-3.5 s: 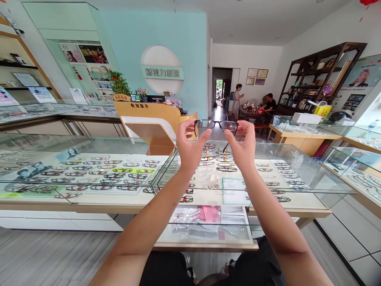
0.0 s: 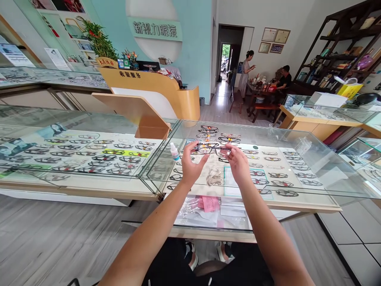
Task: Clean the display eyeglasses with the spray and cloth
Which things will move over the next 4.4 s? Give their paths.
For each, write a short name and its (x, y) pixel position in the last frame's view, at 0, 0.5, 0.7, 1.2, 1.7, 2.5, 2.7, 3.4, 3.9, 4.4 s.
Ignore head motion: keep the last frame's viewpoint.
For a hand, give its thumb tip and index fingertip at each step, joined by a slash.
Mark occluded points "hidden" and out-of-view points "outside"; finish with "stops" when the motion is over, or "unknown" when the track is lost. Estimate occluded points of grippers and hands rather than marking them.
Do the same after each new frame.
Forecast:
black-framed eyeglasses: (212, 149) (219, 155) (219, 155) (218, 158) (217, 148) (207, 153) (208, 156) (211, 148) (213, 143) (211, 145)
left hand: (208, 155)/(198, 143) (214, 159)/(207, 147) (214, 160)/(208, 147) (214, 162)/(209, 147) (214, 159)/(215, 159) (202, 155)/(204, 154) (202, 157)/(203, 157) (203, 156)/(204, 155) (204, 150)/(205, 152) (208, 145)/(208, 145)
right hand: (232, 149)/(227, 146) (222, 157)/(221, 156) (221, 158)/(220, 158) (220, 160)/(219, 161) (220, 156)/(219, 157) (222, 158)/(219, 159) (222, 158)/(219, 159) (208, 172)/(206, 175) (206, 169)/(207, 179) (207, 168)/(211, 176)

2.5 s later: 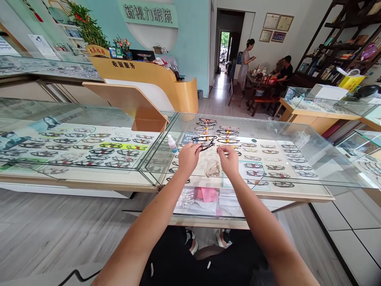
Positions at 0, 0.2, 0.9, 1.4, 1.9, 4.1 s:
black-framed eyeglasses: (204, 144) (205, 147) (207, 140) (209, 135) (206, 137) (206, 137)
left hand: (200, 147)/(202, 146) (200, 150)/(202, 150) (201, 148)/(202, 147) (203, 142)/(203, 145) (206, 137)/(207, 138) (209, 142)/(207, 144)
right hand: (220, 150)/(217, 151) (220, 150)/(217, 151) (206, 164)/(205, 167) (204, 161)/(205, 171) (205, 159)/(209, 168) (227, 149)/(233, 153)

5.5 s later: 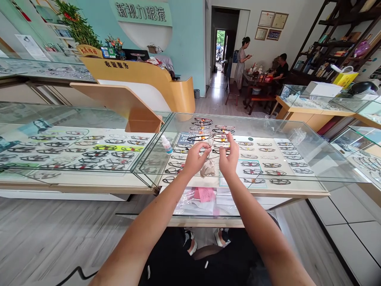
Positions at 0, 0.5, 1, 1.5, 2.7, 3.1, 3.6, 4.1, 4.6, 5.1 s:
thin metal-framed eyeglasses: (214, 147) (216, 148) (209, 145) (207, 146) (210, 150) (205, 159) (207, 158) (212, 155) (216, 153) (217, 153)
small white spray bottle: (167, 145) (167, 145) (167, 145) (167, 145) (182, 151) (192, 154) (195, 157) (198, 157) (179, 151) (166, 147)
left hand: (211, 148)/(210, 150) (212, 150)/(211, 150) (210, 148)/(209, 147) (203, 143)/(205, 147) (170, 137)/(186, 156) (194, 145)/(199, 158) (197, 147)/(198, 161) (201, 149)/(200, 161) unknown
right hand: (223, 148)/(229, 132) (225, 147)/(233, 129) (209, 151)/(207, 145) (209, 151)/(208, 147) (215, 152)/(209, 150) (207, 157)/(201, 158) (208, 156)/(203, 158) (216, 151)/(209, 151) (219, 150)/(213, 150) (220, 150)/(213, 150)

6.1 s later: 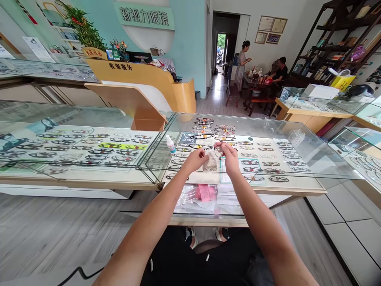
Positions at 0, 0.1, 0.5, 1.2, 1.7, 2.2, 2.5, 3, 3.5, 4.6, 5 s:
thin metal-framed eyeglasses: (219, 149) (219, 149) (217, 149) (209, 155) (208, 156) stops
beige cleaning cloth: (210, 162) (209, 159) (207, 155) (206, 151) (205, 152) (204, 151) (202, 151) (201, 151) (202, 153) stops
left hand: (209, 157)/(204, 158) (207, 154)/(204, 154) (201, 142)/(201, 145) (202, 142)/(208, 145) (204, 144)/(205, 150) (206, 149)/(207, 149) (206, 149)/(205, 151) (202, 149)/(204, 148) (201, 143)/(204, 152) (201, 143)/(205, 151) (206, 149)/(208, 150)
right hand: (222, 145)/(216, 146) (222, 145)/(216, 146) (220, 146)/(215, 148) (208, 153)/(204, 157) (206, 154)/(203, 158) (206, 155)/(203, 159) (205, 155)/(202, 161) (206, 155)/(201, 161) (205, 156)/(202, 163) stops

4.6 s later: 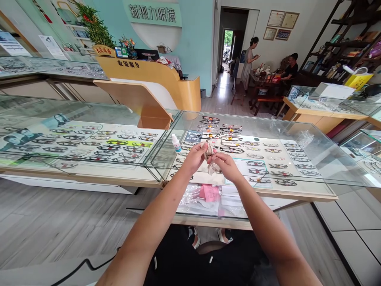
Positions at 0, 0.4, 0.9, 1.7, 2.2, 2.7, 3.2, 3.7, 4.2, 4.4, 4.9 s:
thin metal-framed eyeglasses: (213, 157) (213, 157) (214, 156) (213, 157) (223, 151) stops
beige cleaning cloth: (211, 156) (211, 156) (211, 155) (211, 156) (217, 159) stops
left hand: (208, 144)/(212, 152) (213, 150)/(214, 151) (213, 153)/(216, 149) (208, 142)/(214, 151) (212, 146)/(215, 151) (217, 151)/(222, 156) (219, 154)/(221, 158) (220, 155)/(222, 153) (220, 160)/(224, 153) (220, 155)/(222, 153) (221, 159)/(224, 153)
right hand: (213, 157)/(209, 163) (214, 158)/(210, 164) (215, 156)/(211, 163) (214, 157)/(210, 164) (227, 147)/(221, 150) (221, 149)/(214, 151) (218, 151)/(212, 154) (219, 151)/(214, 156) (222, 149)/(216, 152) (219, 151)/(216, 157) (221, 150)/(217, 155)

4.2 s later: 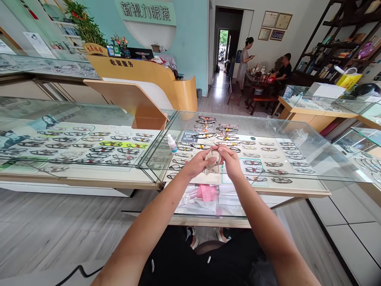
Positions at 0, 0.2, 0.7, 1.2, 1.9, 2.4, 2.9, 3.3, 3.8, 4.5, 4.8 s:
thin metal-framed eyeglasses: (216, 153) (215, 152) (217, 153) (216, 152) (216, 152) (215, 152) (215, 153) (215, 152) (216, 153) (237, 141) (234, 144)
left hand: (216, 160)/(221, 153) (216, 155)/(218, 152) (217, 159)/(220, 152) (213, 151)/(218, 157) (214, 151)/(218, 157) (215, 151)/(217, 155) (216, 152)/(217, 154) (217, 156)/(218, 155) (217, 159)/(219, 156) (219, 155)/(219, 159) (215, 157)/(212, 154)
right hand: (218, 149)/(212, 151) (215, 151)/(212, 157) (217, 150)/(213, 154) (218, 149)/(212, 152) (217, 149)/(212, 152) (215, 150)/(209, 151) (215, 150)/(211, 155) (216, 150)/(212, 154) (217, 149)/(212, 151) (242, 139)/(237, 139) (239, 141)/(232, 142)

